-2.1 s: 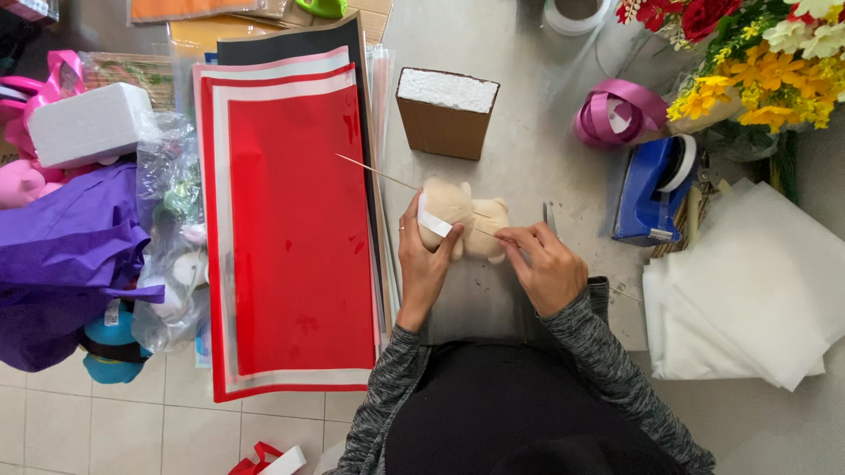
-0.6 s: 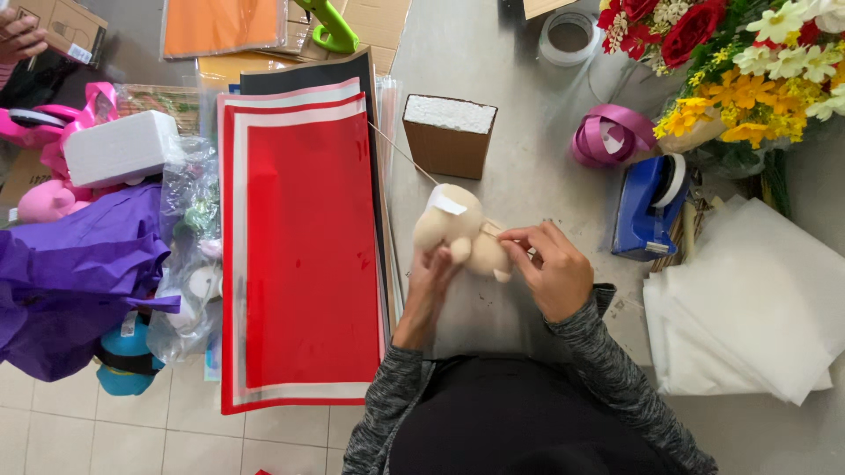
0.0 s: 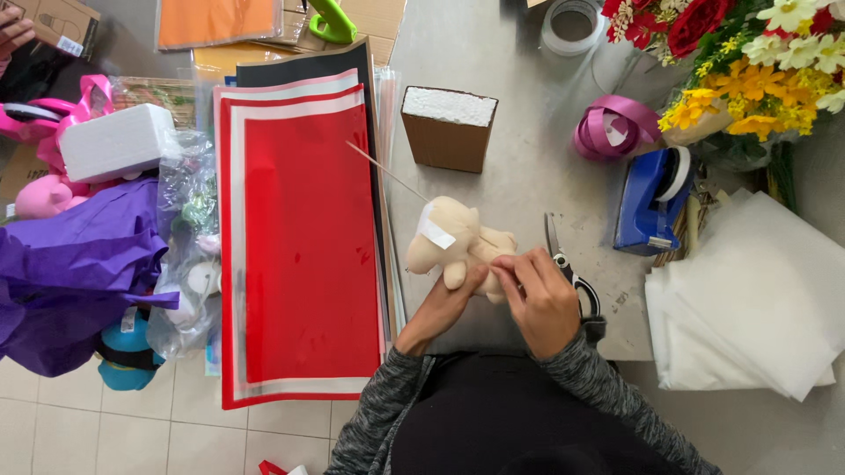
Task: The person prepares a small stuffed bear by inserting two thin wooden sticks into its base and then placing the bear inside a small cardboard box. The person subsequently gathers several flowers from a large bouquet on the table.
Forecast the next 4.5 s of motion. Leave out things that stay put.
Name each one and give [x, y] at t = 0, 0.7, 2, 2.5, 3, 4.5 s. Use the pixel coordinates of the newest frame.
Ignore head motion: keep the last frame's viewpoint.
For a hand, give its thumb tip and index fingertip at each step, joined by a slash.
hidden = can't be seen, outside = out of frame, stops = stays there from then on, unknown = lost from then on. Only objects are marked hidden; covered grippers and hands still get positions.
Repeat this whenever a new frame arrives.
small cream teddy bear: [457, 245] [468, 257] [492, 243] [485, 242] [492, 249] [464, 253]
thin wooden stick: [396, 178] [403, 194] [415, 175] [411, 174] [416, 178] [372, 204]
thin wooden stick: hidden [578, 323] [551, 282] [531, 271] [531, 268] [392, 246]
left hand: [494, 269]/[485, 245] [482, 304]/[504, 289] [451, 260]/[451, 229] [450, 252]/[443, 223] [460, 262]/[459, 244] [462, 280]/[424, 201]
right hand: [493, 270]/[498, 268] [480, 275]/[482, 272] [507, 274]/[515, 275] [501, 282]/[510, 276] [522, 286]/[527, 288] [484, 277]/[479, 276]

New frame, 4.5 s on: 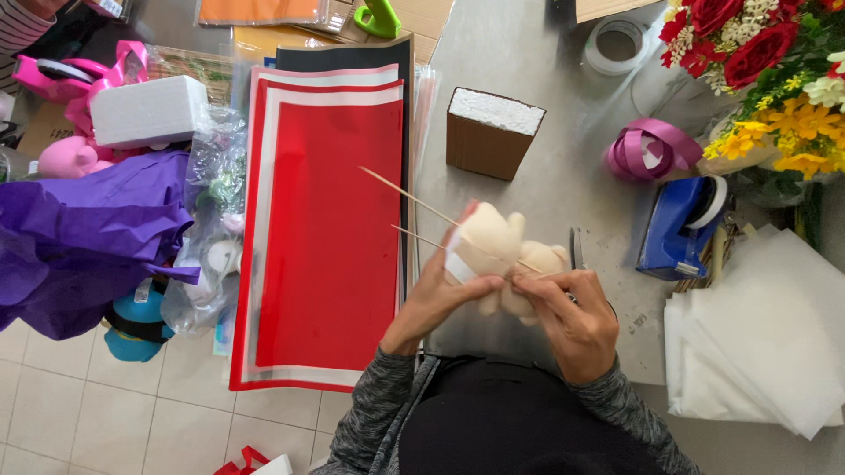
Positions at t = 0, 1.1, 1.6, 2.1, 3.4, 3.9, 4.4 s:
small cream teddy bear: [504, 260] [517, 250] [510, 246] [507, 259] [498, 272] [511, 276] [523, 227]
thin wooden stick: [417, 201] [421, 202] [395, 210] [393, 224] [412, 194] [465, 252] [513, 305]
thin wooden stick: [436, 244] [413, 232] [389, 236] [393, 250] [401, 217] [447, 264] [489, 307]
left hand: [501, 286]/[468, 203] [517, 283]/[482, 202] [495, 281]/[457, 196] [469, 263]/[462, 220] [433, 243]/[472, 196] [420, 232]/[482, 256] [513, 270]/[505, 219]
right hand: [525, 286]/[521, 284] [525, 271]/[534, 270] [576, 257]/[573, 238] [549, 267]/[554, 255] [558, 332]/[580, 229] [520, 338]/[552, 280] [540, 239]/[561, 149]

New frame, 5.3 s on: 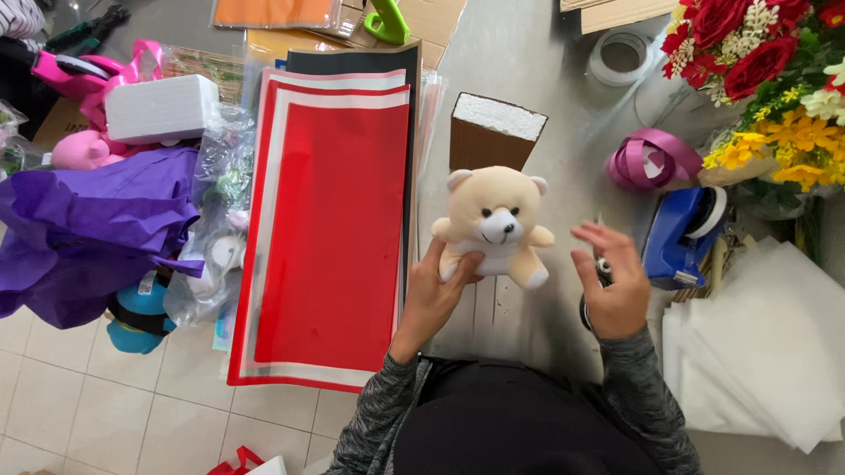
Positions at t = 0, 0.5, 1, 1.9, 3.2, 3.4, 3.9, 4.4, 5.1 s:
small cream teddy bear: [494, 226] [508, 242] [459, 238] [470, 243] [500, 255] [458, 204] [558, 104] [582, 91] [554, 77]
small foam-filled cardboard box: [495, 135] [495, 135] [495, 135] [544, 224] [530, 240] stops
thin wooden stick: [495, 298] [484, 303] [475, 308] [483, 316] [498, 322] [495, 294] [541, 236] [554, 191] [550, 184]
thin wooden stick: [475, 301] [465, 306] [456, 311] [462, 321] [477, 325] [471, 305] [518, 234] [492, 200] [497, 192]
left hand: [479, 260]/[467, 234] [486, 275]/[470, 260] [453, 273]/[438, 254] [456, 292]/[440, 261] [480, 296]/[466, 273] [450, 249]/[446, 220] [539, 250]/[509, 160] [509, 181]/[506, 175] [517, 178]/[517, 171]
right hand: [573, 259]/[575, 241] [514, 272]/[555, 195] [521, 204]/[548, 151] [550, 263]/[550, 203] [544, 301]/[563, 255] [591, 245]/[580, 227] [549, 210]/[558, 203] [546, 172]/[559, 164] [544, 162]/[553, 155]

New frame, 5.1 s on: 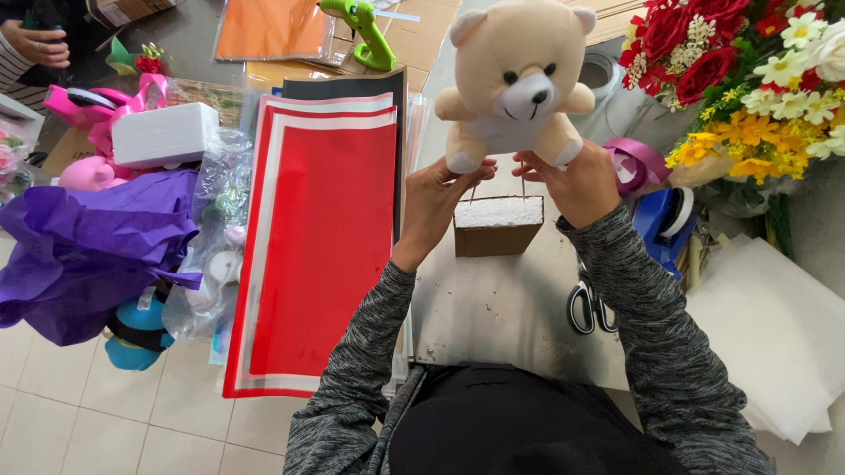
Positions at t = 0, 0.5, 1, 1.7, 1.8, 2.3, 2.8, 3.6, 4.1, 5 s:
small cream teddy bear: [518, 84] [518, 85] [517, 90] [513, 95] [513, 95] [512, 101] [510, 106] [509, 114] [516, 120] [539, 138]
thin wooden stick: [523, 182] [524, 184] [524, 184] [523, 187] [523, 188] [523, 190] [523, 189] [523, 193] [525, 196] [528, 202]
left hand: [491, 176]/[491, 170] [493, 177]/[491, 171] [493, 177]/[491, 172] [492, 181]/[490, 175] [492, 181]/[491, 175] [492, 182]/[490, 177] [490, 186]/[489, 180] [487, 191]/[489, 185] [490, 193]/[490, 187] [487, 198]/[487, 192]
right hand: [516, 162]/[524, 156] [510, 164]/[524, 155] [511, 164]/[524, 159] [513, 167]/[526, 160] [512, 167]/[527, 161] [510, 173]/[527, 161] [508, 178]/[524, 162] [510, 185]/[525, 171] [515, 179]/[529, 178] [527, 194]/[529, 194]

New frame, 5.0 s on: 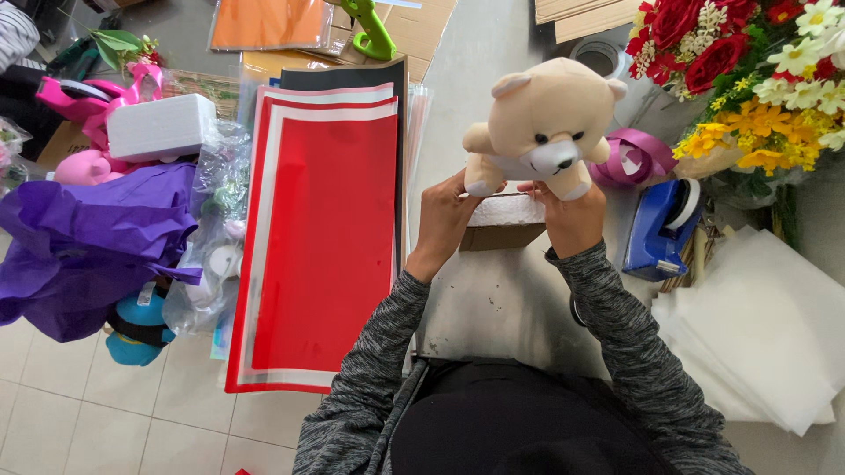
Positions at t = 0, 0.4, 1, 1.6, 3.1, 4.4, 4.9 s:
small cream teddy bear: [544, 128] [546, 130] [536, 133] [525, 133] [514, 133] [530, 130] [529, 129]
left hand: [490, 190]/[490, 183] [488, 193]/[488, 179] [488, 191]/[485, 196] [492, 195]/[491, 191] [509, 247]/[509, 196] [513, 248]/[501, 191] [515, 250]/[497, 189]
right hand: [531, 186]/[533, 185] [528, 191]/[535, 188] [530, 196]/[539, 187] [527, 188]/[538, 192] [530, 202]/[546, 209] [534, 200]/[540, 196] [537, 204]/[539, 200]

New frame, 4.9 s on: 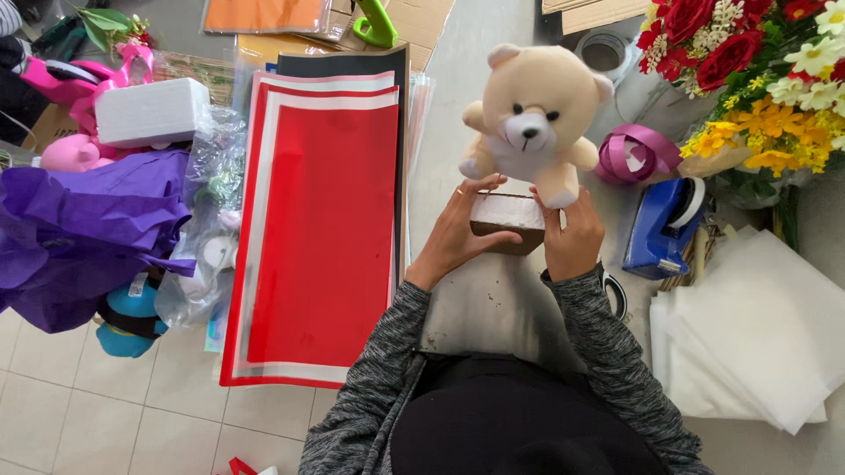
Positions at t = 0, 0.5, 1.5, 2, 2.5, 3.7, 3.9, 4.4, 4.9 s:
small cream teddy bear: [536, 123] [535, 124] [530, 126] [534, 131] [526, 110] [511, 92] [510, 95] [507, 89] [487, 112]
small foam-filled cardboard box: [508, 223] [511, 222] [510, 222] [510, 223] [507, 223] [500, 218] [499, 218] [496, 234] [496, 235]
thin wooden stick: hidden hidden hidden hidden [538, 183] [522, 169] [523, 176] [520, 175] [505, 167]
thin wooden stick: hidden hidden hidden hidden [492, 179] [479, 174] [480, 174] [478, 176] [476, 165]
left hand: [519, 247]/[502, 185] [491, 199]/[496, 186] [490, 197]/[496, 193] [491, 198]/[497, 195] [514, 245]/[494, 180] [495, 235]/[487, 183] [495, 235]/[486, 183] [494, 242]/[480, 180] [485, 202]/[469, 180]
right hand: [542, 200]/[544, 196] [539, 200]/[541, 195] [538, 199]/[541, 191] [538, 200]/[544, 192] [546, 199]/[552, 192] [534, 158]/[542, 105] [520, 173]/[555, 88] [528, 195]/[565, 121] [608, 311]/[605, 300]

